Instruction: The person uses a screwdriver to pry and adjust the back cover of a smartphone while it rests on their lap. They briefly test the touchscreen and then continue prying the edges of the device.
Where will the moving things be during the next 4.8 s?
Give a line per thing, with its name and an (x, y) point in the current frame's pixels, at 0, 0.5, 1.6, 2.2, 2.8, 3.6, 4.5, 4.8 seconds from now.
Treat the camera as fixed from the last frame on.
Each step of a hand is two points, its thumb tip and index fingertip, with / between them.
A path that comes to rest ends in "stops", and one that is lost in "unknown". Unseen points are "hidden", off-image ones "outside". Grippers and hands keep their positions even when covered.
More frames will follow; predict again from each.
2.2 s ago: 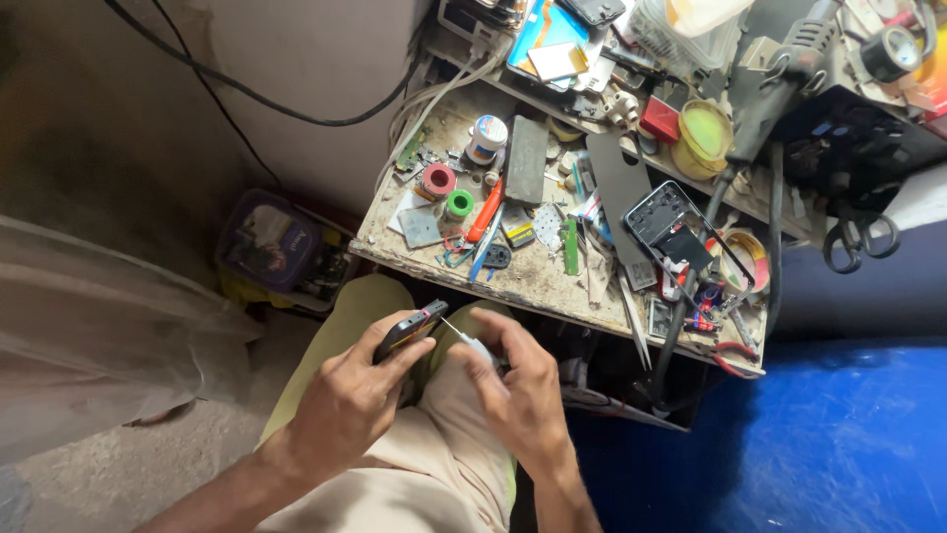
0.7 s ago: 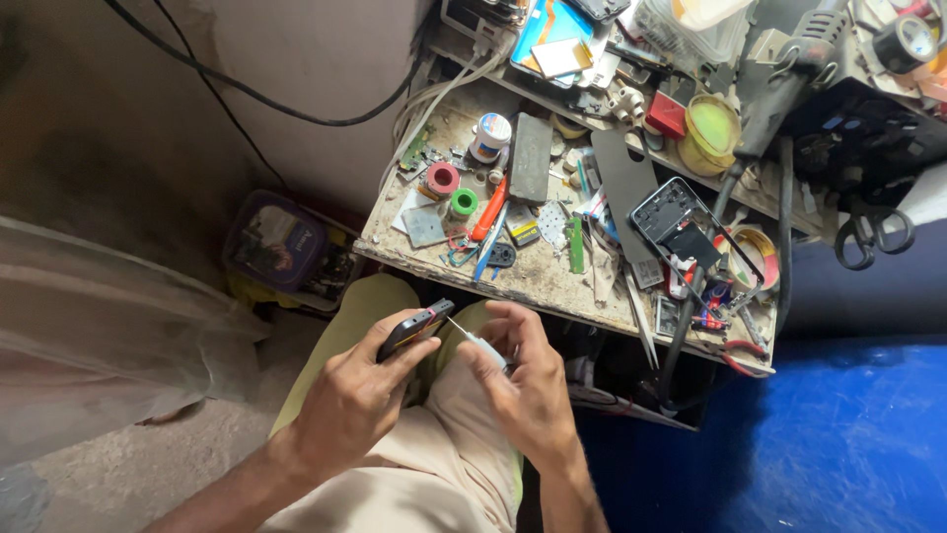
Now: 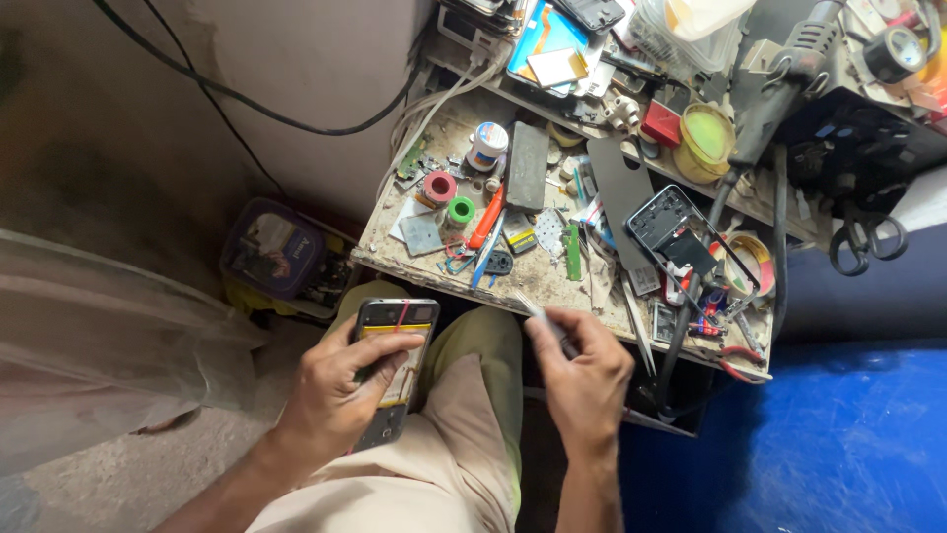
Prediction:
smartphone with exposed battery: (389, 370) (383, 378) (413, 376) (409, 377) (409, 376) (414, 349) (415, 336) (415, 334)
silver precision screwdriver: (552, 329) (561, 323) (489, 376) (490, 367) (455, 358) (456, 357) (462, 359) (464, 359)
left hand: (403, 360)/(416, 337) (401, 355)/(411, 335) (424, 343)/(438, 339) (427, 360)/(439, 340) (420, 369)/(438, 340) (417, 373)/(438, 341) (413, 379)/(432, 339) (414, 383)/(433, 342)
right hand: (533, 325)/(547, 314) (543, 311)/(557, 301) (469, 375)/(480, 354) (475, 363)/(487, 341) (448, 352)/(455, 326) (442, 356)/(464, 332) stops

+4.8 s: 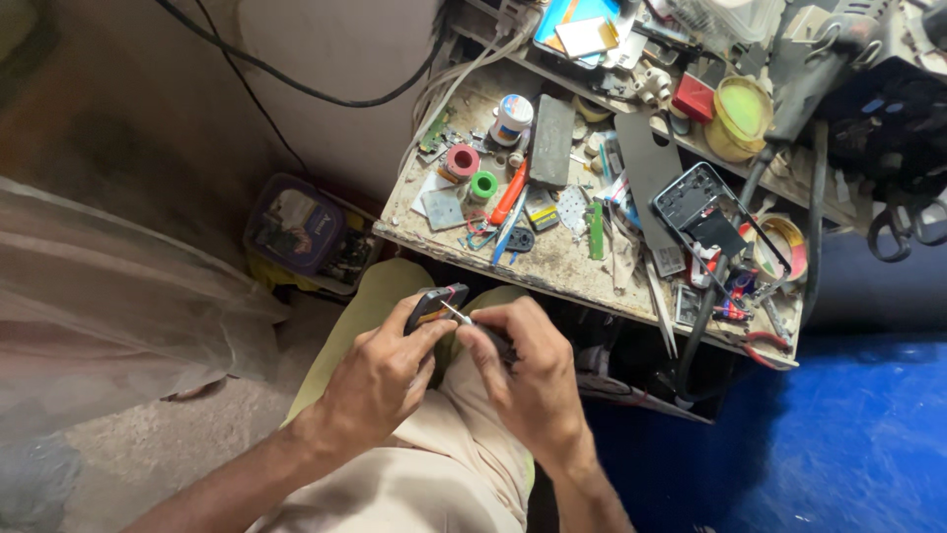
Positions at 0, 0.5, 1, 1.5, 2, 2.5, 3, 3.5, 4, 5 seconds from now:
smartphone with exposed battery: (434, 312) (435, 312) (436, 312) (435, 312) (432, 313) (388, 381) (380, 380) (402, 394) (390, 422) (421, 429)
silver precision screwdriver: (485, 335) (486, 334) (485, 339) (485, 338) (504, 328) (575, 207) (563, 234) stops
small black oval camera lens cover: (519, 238) (519, 238) (519, 238) (519, 238) (519, 238) (519, 238) (544, 230) (528, 301) (491, 353) (509, 384)
left hand: (431, 361)/(452, 321) (431, 362)/(449, 323) (432, 359)/(450, 322) (432, 360)/(450, 322) (430, 359)/(449, 328) (405, 362)/(426, 350) (404, 357)/(424, 346) (429, 376)/(427, 277) (422, 407)/(445, 314) (449, 439)/(487, 392)
right hand: (465, 331)/(479, 313) (469, 333)/(478, 322) (468, 335)/(484, 307) (474, 332)/(487, 303) (495, 328)/(511, 313) (565, 228)/(570, 219) (562, 232)/(564, 231) (539, 304)/(529, 301) (505, 353)/(493, 355) (508, 401)/(511, 370)

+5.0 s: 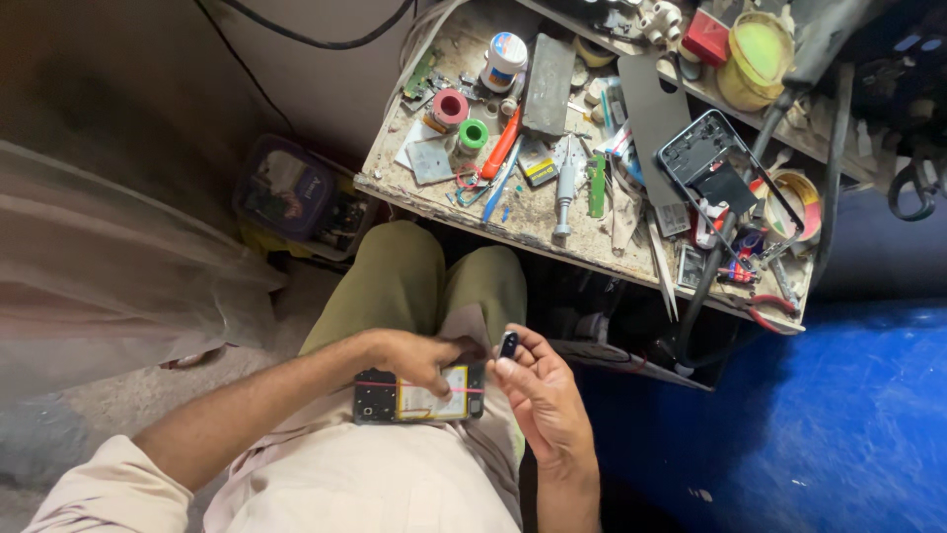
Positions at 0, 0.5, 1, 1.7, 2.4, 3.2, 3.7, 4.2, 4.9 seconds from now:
smartphone with exposed battery: (419, 394) (421, 387) (443, 337) (456, 376) (452, 378) (455, 374) (449, 377) (448, 389) (443, 392)
small black oval camera lens cover: (507, 346) (473, 359) (515, 343) (480, 338) (472, 338) (448, 330) (444, 330) (447, 337) (440, 338)
left hand: (447, 403)/(486, 357) (432, 394)/(463, 355) (400, 298)/(439, 274) (460, 369)/(480, 325) (449, 384)/(472, 328) (444, 374)/(468, 326) (436, 349)/(468, 325) (438, 357)/(468, 342) (445, 357)/(458, 341)
right hand: (507, 364)/(510, 333) (471, 363)/(469, 359) (511, 349)/(508, 343) (486, 349)/(489, 326) (473, 353)/(482, 309) (461, 343)/(457, 332) (451, 343)/(456, 342) (457, 342)/(459, 327) (449, 339)/(448, 331)

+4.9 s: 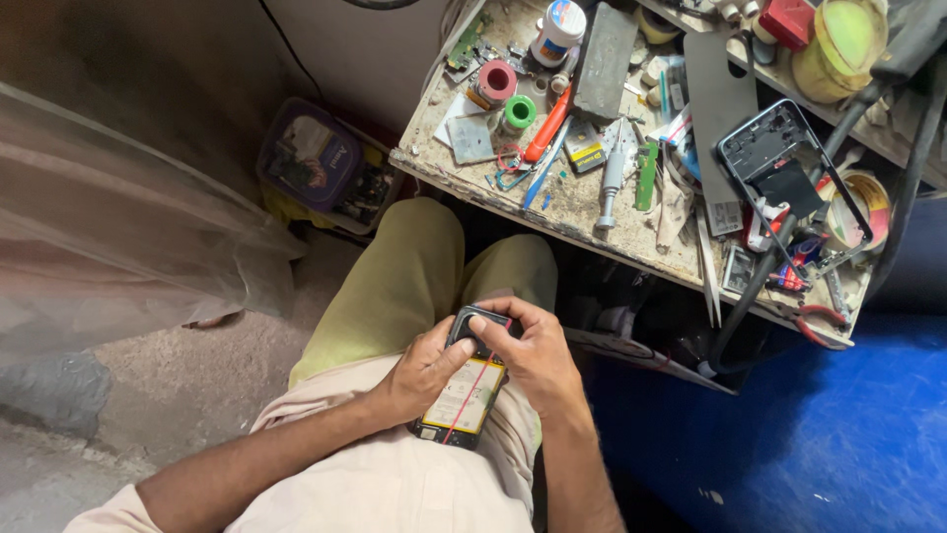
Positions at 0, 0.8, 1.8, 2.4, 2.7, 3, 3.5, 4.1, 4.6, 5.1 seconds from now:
smartphone with exposed battery: (465, 379) (465, 372) (486, 330) (608, 236) (630, 214) (664, 188) (653, 161) (646, 156) stops
small black oval camera lens cover: (468, 326) (469, 315) (474, 257) (625, 142) (650, 119) (682, 96) (659, 83) (682, 79) stops
left hand: (469, 344)/(483, 328) (462, 330)/(486, 325) (468, 292)/(492, 277) (540, 277)/(554, 279) (560, 255)/(575, 263) (571, 240)/(575, 255) (511, 266)/(519, 274) (572, 452)/(607, 444) (563, 392)/(612, 378) (522, 296)/(539, 274)
right hand: (475, 325)/(474, 317) (513, 306)/(494, 300) (503, 375)/(490, 366) (588, 305)/(562, 287) (603, 299)/(580, 277) (631, 268)/(614, 247) (636, 230)/(623, 215) (641, 229)/(651, 198) (697, 221)/(728, 193) (721, 189)/(739, 181)

